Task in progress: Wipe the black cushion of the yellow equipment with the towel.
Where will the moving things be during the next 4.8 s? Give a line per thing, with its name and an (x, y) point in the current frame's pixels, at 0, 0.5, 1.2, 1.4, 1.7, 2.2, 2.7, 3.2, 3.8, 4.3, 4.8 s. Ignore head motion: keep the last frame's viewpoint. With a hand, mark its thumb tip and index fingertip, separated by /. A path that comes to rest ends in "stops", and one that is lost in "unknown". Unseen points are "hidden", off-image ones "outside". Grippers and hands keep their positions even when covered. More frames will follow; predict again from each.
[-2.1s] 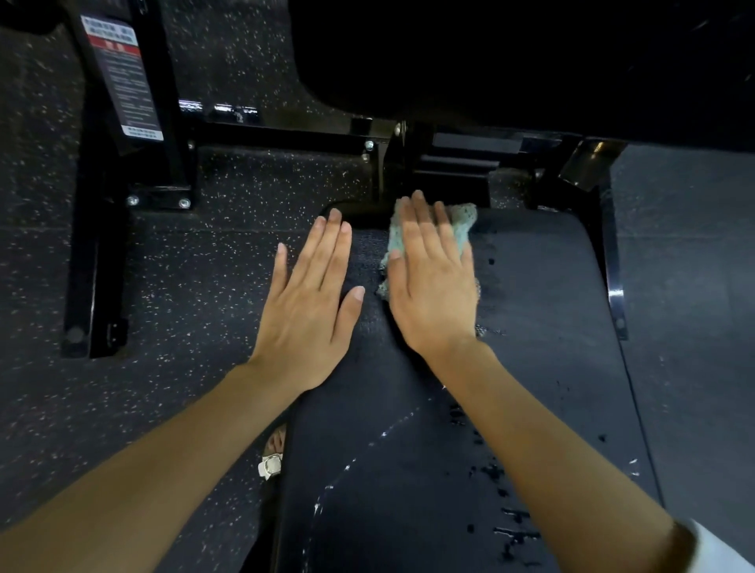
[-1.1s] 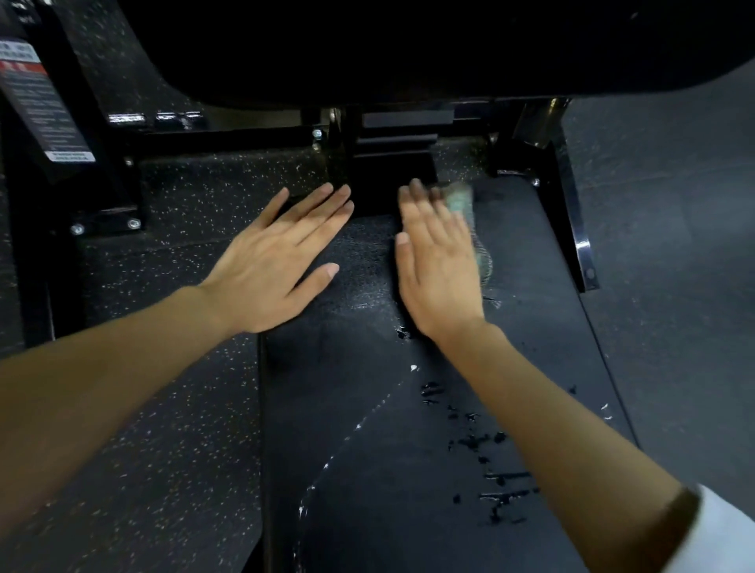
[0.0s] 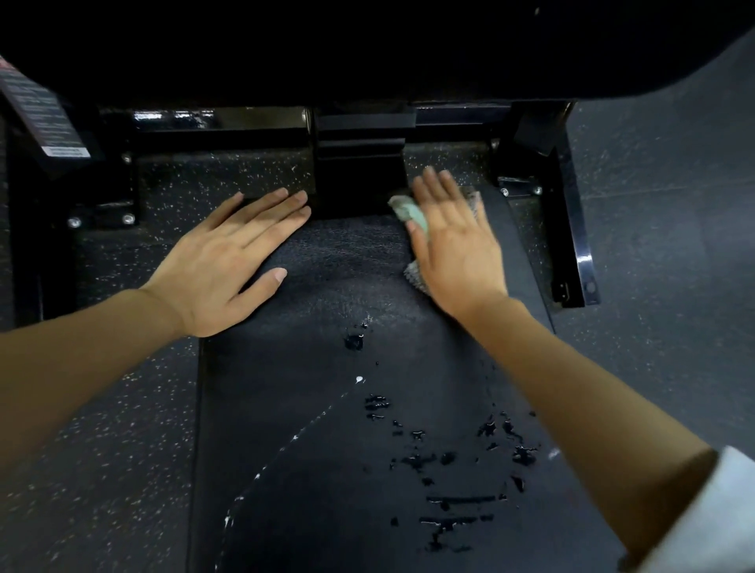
green knitted towel: (434, 236) (431, 237) (436, 245) (440, 245) (463, 232) (471, 262) (482, 265) (466, 243) (472, 206) (481, 235) (488, 207)
left hand: (283, 263)/(301, 208) (282, 265)/(300, 207) (389, 217)/(371, 182) (409, 228)/(393, 201) (440, 228)/(416, 189) (447, 253)/(434, 161) (450, 257)/(443, 248) (384, 238)/(390, 197) (361, 249)/(367, 198) stops
right hand: (415, 218)/(420, 181) (394, 222)/(397, 194) (444, 200)/(451, 176) (456, 202)/(461, 184) (501, 188)/(501, 185) (492, 226)/(519, 190) (494, 270)/(503, 266) (456, 237)/(474, 185) (447, 220)/(440, 179) (429, 249)/(436, 203) (450, 219)/(455, 186)

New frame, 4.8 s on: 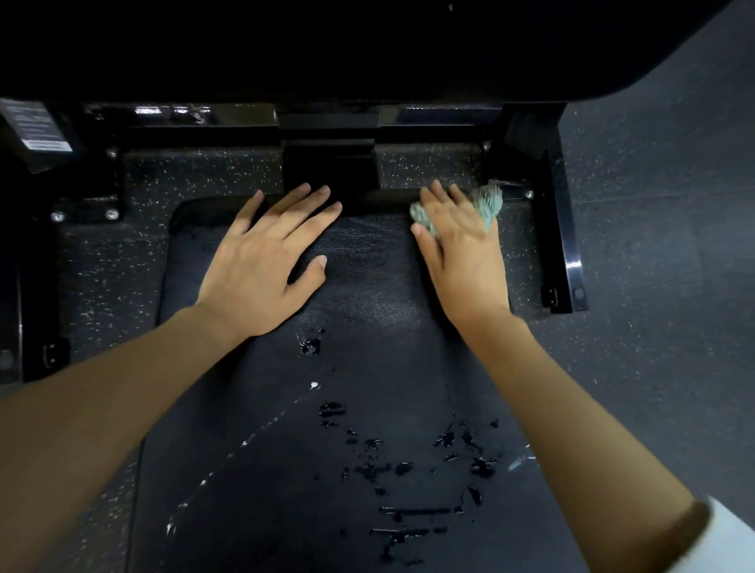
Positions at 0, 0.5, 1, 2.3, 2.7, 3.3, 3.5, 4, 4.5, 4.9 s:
green knitted towel: (457, 210) (459, 197) (469, 215) (434, 248) (402, 272) (394, 311) (425, 305) (411, 309) (383, 312) (241, 340)
left hand: (322, 252)/(331, 200) (318, 248)/(333, 197) (320, 251)/(334, 198) (320, 251)/(331, 198) (321, 252)/(334, 198) (318, 252)/(336, 200) (320, 257)/(342, 207) (288, 265)/(337, 237) stops
right hand: (417, 222)/(425, 188) (422, 205)/(429, 172) (453, 245)/(444, 202) (408, 269)/(414, 233) (388, 296)/(390, 259) (372, 333)/(383, 294) (411, 328)/(418, 290) (379, 321)/(404, 287) (361, 330)/(379, 293) (210, 365)/(227, 322)

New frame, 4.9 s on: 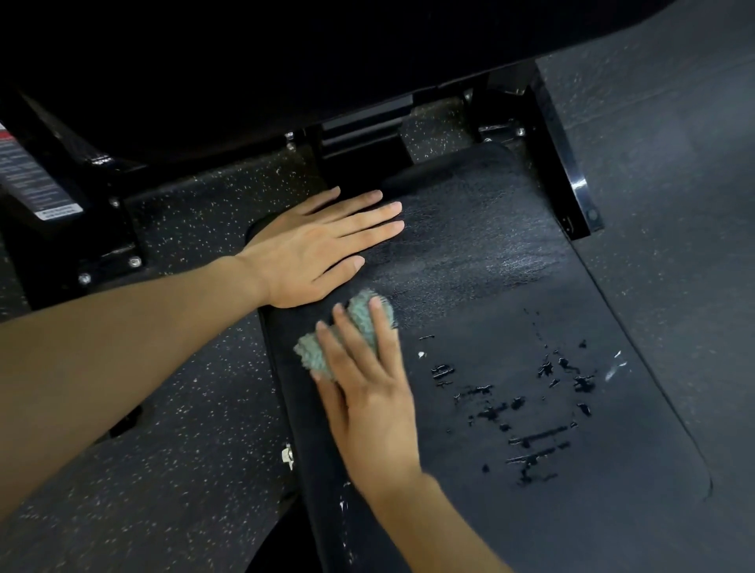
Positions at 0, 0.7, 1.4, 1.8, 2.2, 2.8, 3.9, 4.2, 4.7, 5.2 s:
green knitted towel: (344, 334) (418, 297) (379, 308) (280, 346) (438, 300) (357, 358) (510, 305) (475, 315) (488, 311) (471, 343)
left hand: (361, 255)/(398, 220) (360, 253)/(396, 219) (358, 253)/(396, 220) (357, 252)/(396, 221) (359, 253)/(396, 219) (358, 257)/(393, 216) (373, 290)/(397, 239) (376, 295)/(400, 244) (388, 301)/(406, 249) (406, 309)/(420, 255)
right hand: (326, 363)/(326, 322) (397, 315)/(402, 283) (368, 325)/(370, 290) (260, 376)/(257, 331) (422, 317)/(428, 283) (357, 383)/(346, 338) (502, 329)/(503, 290) (456, 336)/(465, 297) (499, 339)/(483, 292) (469, 368)/(461, 325)

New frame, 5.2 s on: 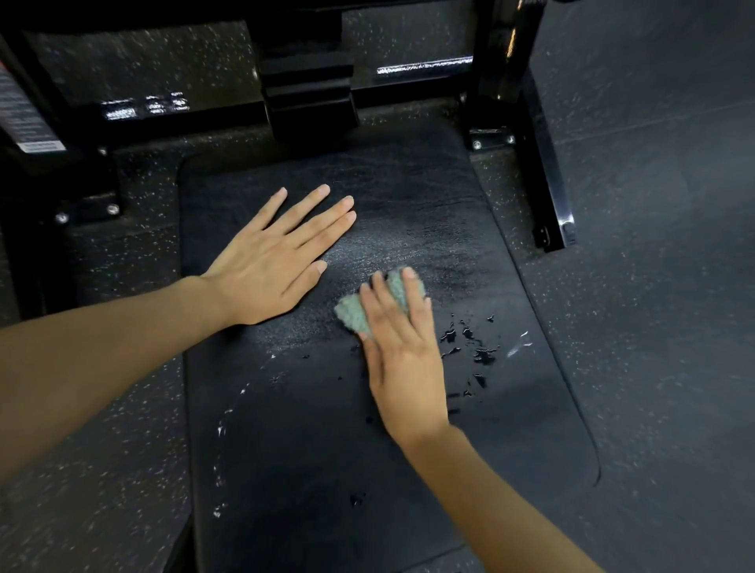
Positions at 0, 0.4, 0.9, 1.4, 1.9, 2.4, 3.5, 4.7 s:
green knitted towel: (380, 301) (475, 243) (496, 311) (465, 225) (497, 335) (467, 270) (406, 336) (235, 371)
left hand: (321, 259)/(345, 211) (339, 263)/(360, 216) (364, 265)/(384, 218) (374, 265)/(397, 219) (373, 265)/(397, 219) (373, 266)/(396, 220) (352, 283)/(389, 247) (307, 283)/(351, 257)
right hand: (374, 324)/(373, 282) (474, 265)/(470, 228) (491, 335)/(479, 296) (459, 245)/(454, 212) (496, 362)/(478, 320) (460, 294)/(450, 259) (388, 364)/(395, 319) (224, 419)/(226, 348)

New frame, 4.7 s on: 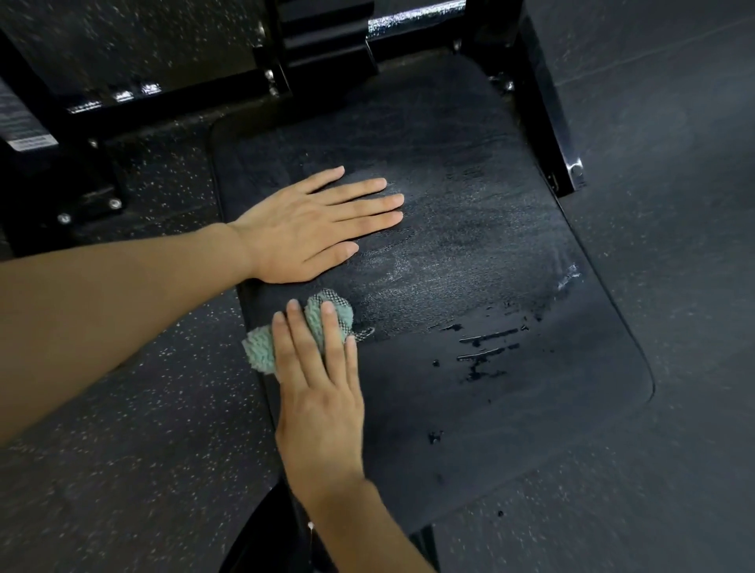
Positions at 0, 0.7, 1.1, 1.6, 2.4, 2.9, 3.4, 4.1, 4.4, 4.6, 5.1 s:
green knitted towel: (300, 333) (296, 318) (386, 304) (299, 349) (320, 377) (382, 339) (291, 381) (324, 363) (384, 348) (492, 323) (442, 342)
left hand: (355, 240)/(395, 209) (356, 239)/(395, 208) (354, 238)/(393, 208) (356, 239)/(395, 209) (356, 238)/(394, 207) (356, 237)/(393, 207) (356, 237)/(392, 205) (357, 241)/(394, 207) (361, 248)/(393, 208) (371, 259)/(401, 215) (391, 273)/(416, 225)
right hand: (297, 379)/(287, 311) (290, 366)/(283, 298) (388, 340)/(383, 285) (262, 372)/(274, 336) (284, 394)/(301, 343) (348, 337)/(354, 292) (238, 395)/(258, 339) (279, 373)/(290, 322) (348, 360)/(348, 315) (459, 314)/(463, 275) (411, 353)/(412, 304)

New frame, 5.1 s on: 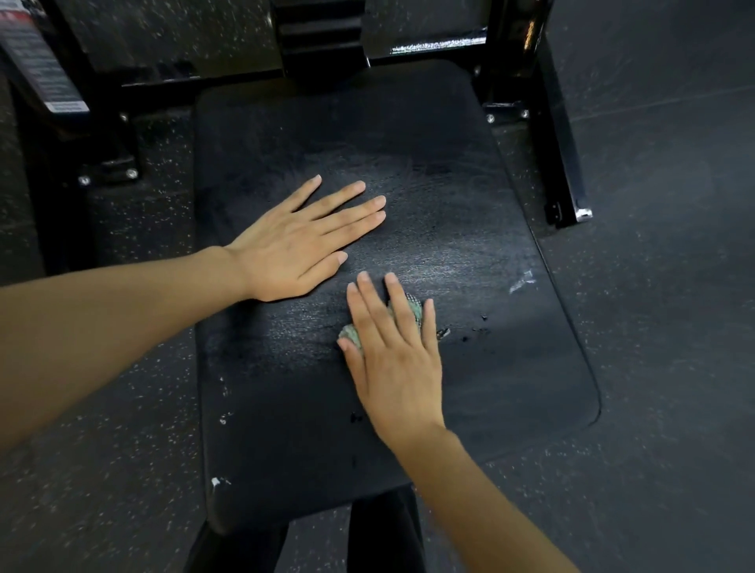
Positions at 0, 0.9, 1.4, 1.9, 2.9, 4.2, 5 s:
green knitted towel: (383, 325) (519, 324) (517, 241) (538, 296) (536, 293) (390, 361) (393, 357)
left hand: (344, 250)/(376, 209) (398, 270)/(425, 225) (412, 266)/(438, 223) (412, 266)/(436, 223) (413, 265)/(438, 222) (379, 298)/(417, 258) (361, 306)/(394, 262)
right hand: (349, 329)/(361, 285) (492, 323)/(494, 281) (493, 235)/(488, 198) (513, 292)/(505, 254) (513, 285)/(522, 245) (354, 357)/(383, 313) (359, 356)/(392, 315)

